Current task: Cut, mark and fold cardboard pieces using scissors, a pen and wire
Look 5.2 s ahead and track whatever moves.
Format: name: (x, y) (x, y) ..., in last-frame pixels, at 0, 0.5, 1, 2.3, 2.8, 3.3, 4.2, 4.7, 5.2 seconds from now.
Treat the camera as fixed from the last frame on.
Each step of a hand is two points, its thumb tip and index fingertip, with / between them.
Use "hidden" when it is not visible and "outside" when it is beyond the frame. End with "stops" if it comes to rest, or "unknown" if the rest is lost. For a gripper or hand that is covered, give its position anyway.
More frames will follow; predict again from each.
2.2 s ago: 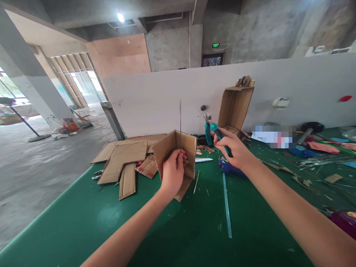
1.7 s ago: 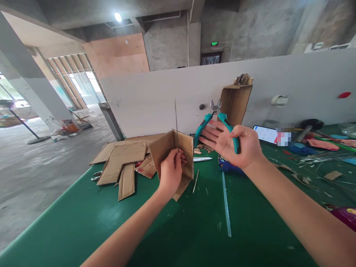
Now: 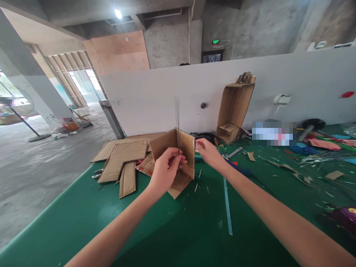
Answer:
three-sided cardboard corner piece: (175, 151) (171, 152) (173, 160) (173, 160) (173, 160) (173, 160) (172, 163) (173, 158) (182, 158)
left hand: (181, 155)/(182, 155) (181, 163)/(182, 163) (179, 176)/(182, 176) (184, 180)/(186, 182) (184, 181)/(183, 186) (184, 181)/(183, 187) (183, 182)/(187, 185) (186, 171)/(188, 164) (181, 155)/(180, 163)
right hand: (197, 144)/(194, 143) (173, 145)/(174, 140) (171, 143)/(179, 150) (175, 149)/(186, 155) (174, 151)/(183, 156) (173, 152)/(183, 157) (177, 143)/(179, 146) (175, 146)/(185, 151) (197, 137)/(196, 128)

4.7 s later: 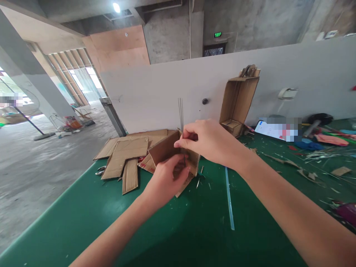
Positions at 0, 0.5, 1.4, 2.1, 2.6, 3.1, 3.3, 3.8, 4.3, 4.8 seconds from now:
teal-handled cutting pliers: (201, 175) (201, 175) (201, 162) (200, 164) (201, 157) (201, 149) (201, 145) (212, 141) (199, 141) (198, 140)
three-sided cardboard corner piece: (175, 154) (185, 153) (174, 152) (174, 150) (171, 151) (170, 149) (171, 149) (168, 152) (166, 152) (164, 153)
left hand: (188, 167)/(190, 160) (183, 152)/(182, 159) (187, 150)/(186, 155) (186, 148)/(186, 152) (184, 148)/(186, 151) (184, 147)/(186, 148) (185, 148)/(187, 149) (184, 149)/(185, 151) (183, 150)/(185, 154) (183, 150)/(184, 155)
right hand: (177, 142)/(187, 147) (199, 133)/(198, 124) (201, 164)/(198, 150) (204, 170)/(200, 162) unknown

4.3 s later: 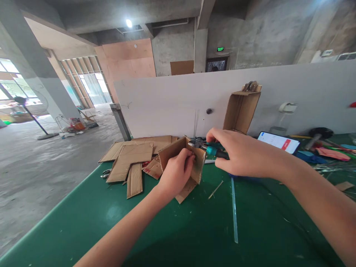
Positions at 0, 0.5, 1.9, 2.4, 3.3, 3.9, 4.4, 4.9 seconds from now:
right hand: (218, 157)/(209, 145) (214, 156)/(209, 150) (210, 151)/(216, 151) (209, 151)/(214, 152) (206, 150)/(217, 151) stops

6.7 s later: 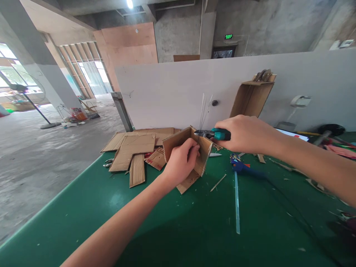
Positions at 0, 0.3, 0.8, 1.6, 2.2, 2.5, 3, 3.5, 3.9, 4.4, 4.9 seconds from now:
teal-handled cutting pliers: (218, 134) (219, 135) (218, 136) (218, 136) (219, 137) (222, 137) (240, 146) (270, 150) (240, 162) (226, 174) (221, 178)
bundle of thin wires: (200, 130) (201, 130) (202, 130) (204, 131) (205, 129) (207, 130) (226, 137) (256, 142) (216, 156) (221, 157) (211, 165)
three-sided cardboard corner piece: (187, 151) (188, 150) (188, 150) (188, 151) (186, 150) (178, 144) (196, 147) stops
left hand: (197, 147)/(198, 155) (197, 147)/(198, 154) (196, 147)/(198, 154) (197, 148)/(198, 155) (198, 148)/(198, 155) (201, 146)/(202, 151) (211, 171)/(211, 170) (205, 185)/(207, 183) (214, 201)/(216, 198) (197, 172)/(207, 171) (205, 165)/(208, 174)
right hand: (212, 141)/(224, 140) (214, 140)/(226, 140) (217, 142)/(225, 141) (217, 142)/(225, 143) (215, 143)/(225, 143) (216, 143)/(226, 144) (229, 148)/(233, 152) (256, 150)/(261, 157) (224, 162)/(230, 170) (213, 173)/(219, 181) (210, 180)/(213, 183)

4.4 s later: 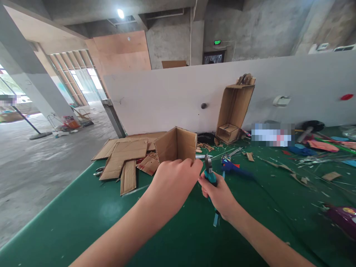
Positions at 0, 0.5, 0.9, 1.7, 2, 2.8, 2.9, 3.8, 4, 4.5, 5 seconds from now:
teal-handled cutting pliers: (210, 175) (206, 180) stops
bundle of thin wires: (205, 159) (195, 167) stops
left hand: (181, 176)/(191, 174) (188, 168)/(192, 176) (189, 169)/(192, 178) (188, 170)/(190, 178) (189, 170)/(189, 178) (189, 170)/(185, 180) (189, 171)/(186, 180) (187, 168)/(190, 176) stops
right hand: (198, 175)/(204, 183) (194, 182)/(199, 185) (195, 179)/(200, 189) (196, 179)/(201, 188) (196, 179)/(206, 189) (194, 181)/(201, 194) (194, 181)/(204, 195) (195, 179)/(196, 185) stops

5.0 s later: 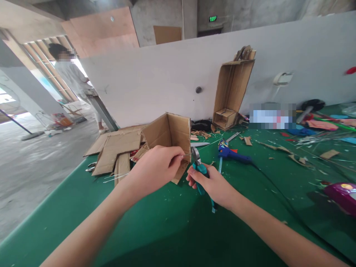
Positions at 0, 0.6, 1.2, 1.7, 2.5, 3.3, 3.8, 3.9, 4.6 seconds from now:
teal-handled cutting pliers: (199, 169) (199, 169) (199, 170) (200, 170) (204, 167) (226, 149) (222, 149) (222, 148) (201, 132)
bundle of thin wires: (186, 155) (186, 155) (186, 156) (186, 157) (165, 160) (146, 182) stops
left hand: (179, 157)/(182, 165) (179, 157)/(182, 166) (179, 157)/(181, 167) (180, 158)/(181, 166) (177, 157)/(178, 167) (178, 166)/(180, 165) outside/(237, 261) outside (188, 193)/(188, 194)
right hand: (187, 167)/(189, 176) (187, 167)/(189, 176) (187, 168)/(192, 180) (186, 172)/(199, 181) (191, 168)/(197, 174) (213, 149)/(214, 148) (210, 150)/(210, 149) (210, 147)/(210, 147) (191, 136)/(193, 132)

